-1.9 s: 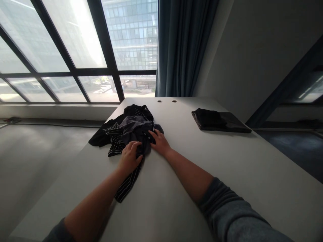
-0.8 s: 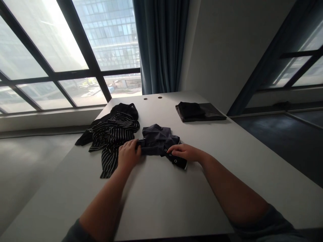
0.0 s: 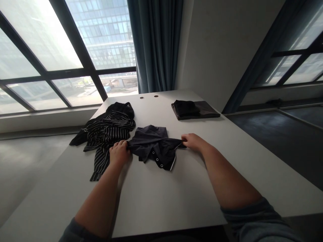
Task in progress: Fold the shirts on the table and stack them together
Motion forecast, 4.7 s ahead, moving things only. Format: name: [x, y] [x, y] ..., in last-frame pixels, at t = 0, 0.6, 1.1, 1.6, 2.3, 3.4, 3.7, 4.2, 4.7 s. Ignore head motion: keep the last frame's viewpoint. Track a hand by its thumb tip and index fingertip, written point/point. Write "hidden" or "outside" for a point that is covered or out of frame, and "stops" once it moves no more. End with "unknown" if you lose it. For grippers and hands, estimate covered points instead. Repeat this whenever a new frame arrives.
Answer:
dark gray polo shirt with white trim: [154, 145] [152, 147] [156, 161] [158, 175] [160, 166] [163, 155] [178, 163] [174, 171] [172, 184]
left hand: [128, 149]/[129, 147] [133, 149]/[133, 144] [133, 147]/[136, 146] [138, 147]/[141, 145] [144, 159]/[143, 157] [125, 167]/[131, 168] [126, 145]/[130, 140] [153, 210]/[151, 211] [121, 149]/[117, 152]
right hand: [184, 144]/[183, 145] [169, 142]/[165, 140] [170, 163]/[170, 162] [148, 162]/[147, 143] [181, 123]/[181, 125] [193, 140]/[194, 145] [215, 157]/[215, 162] [202, 181]/[194, 176] [187, 141]/[184, 142]

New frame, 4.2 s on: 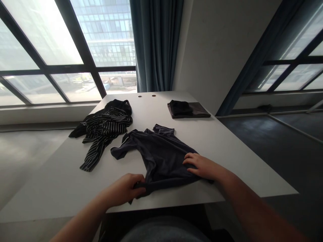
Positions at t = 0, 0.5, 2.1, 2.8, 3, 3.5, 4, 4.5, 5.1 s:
dark gray polo shirt with white trim: [164, 160] [162, 173] [162, 166] [165, 168] [164, 168] [159, 175] [159, 170] [159, 171] [161, 168]
left hand: [143, 189]/[142, 191] [118, 141]/[114, 144] [140, 133]/[139, 130] [145, 127]/[143, 128] [140, 119]/[138, 121] [137, 140]/[138, 135] [130, 131]/[130, 129] [134, 138]/[140, 135] [132, 132]/[132, 131]
right hand: [187, 169]/[182, 166] [178, 136]/[176, 137] [167, 130]/[165, 128] [172, 143]/[171, 144] [175, 134]/[173, 134] [163, 141]/[160, 135] [171, 132]/[163, 128] [172, 128]/[168, 127] [174, 133]/[171, 132]

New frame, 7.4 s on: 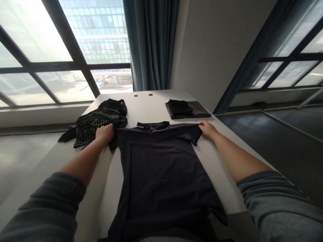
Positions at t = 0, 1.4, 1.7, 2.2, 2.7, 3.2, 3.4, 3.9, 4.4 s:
dark gray polo shirt with white trim: [161, 171] [156, 178] [157, 184] [156, 175] [160, 169] [159, 167] [158, 166] stops
left hand: [114, 129]/[113, 130] [116, 220]/[113, 224] [112, 236]/[109, 241] [126, 139]/[125, 142] [148, 131]/[145, 126] [136, 124]/[134, 122] [121, 130]/[120, 127] [114, 131]/[113, 128] [127, 148]/[128, 140]
right hand: [198, 126]/[197, 126] [203, 222]/[197, 215] [216, 235]/[214, 241] [185, 135]/[184, 137] [164, 130]/[163, 124] [172, 125]/[170, 121] [187, 127]/[185, 124] [195, 131]/[191, 126] [196, 139]/[192, 139]

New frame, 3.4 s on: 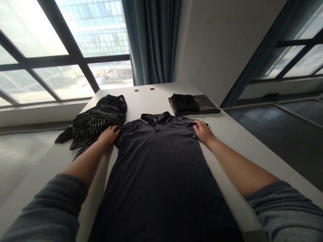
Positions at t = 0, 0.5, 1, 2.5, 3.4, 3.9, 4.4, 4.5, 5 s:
dark gray polo shirt with white trim: [160, 168] [160, 169] [159, 171] [160, 171] [160, 181] [159, 183] [160, 183] [160, 183] [161, 177]
left hand: [120, 129]/[119, 126] [113, 131]/[112, 128] [126, 150]/[127, 141] [114, 141]/[109, 135] [118, 219]/[123, 198] outside/[119, 217] outside/[111, 228] outside/[111, 227] [142, 159]/[144, 155]
right hand: [193, 126]/[190, 122] [201, 129]/[197, 124] [203, 139]/[199, 139] [204, 132]/[208, 127] [215, 193]/[206, 179] [225, 202]/[213, 184] [225, 205]/[214, 186] [225, 205]/[214, 186] [180, 156]/[177, 156]

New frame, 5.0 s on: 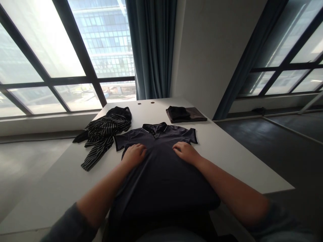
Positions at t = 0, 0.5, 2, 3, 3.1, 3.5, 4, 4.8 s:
left hand: [145, 150]/[146, 149] [154, 137]/[155, 136] [154, 136]/[154, 135] [154, 134]/[155, 135] [154, 135]/[155, 135] stops
right hand: [174, 149]/[172, 150] [158, 136]/[155, 135] stops

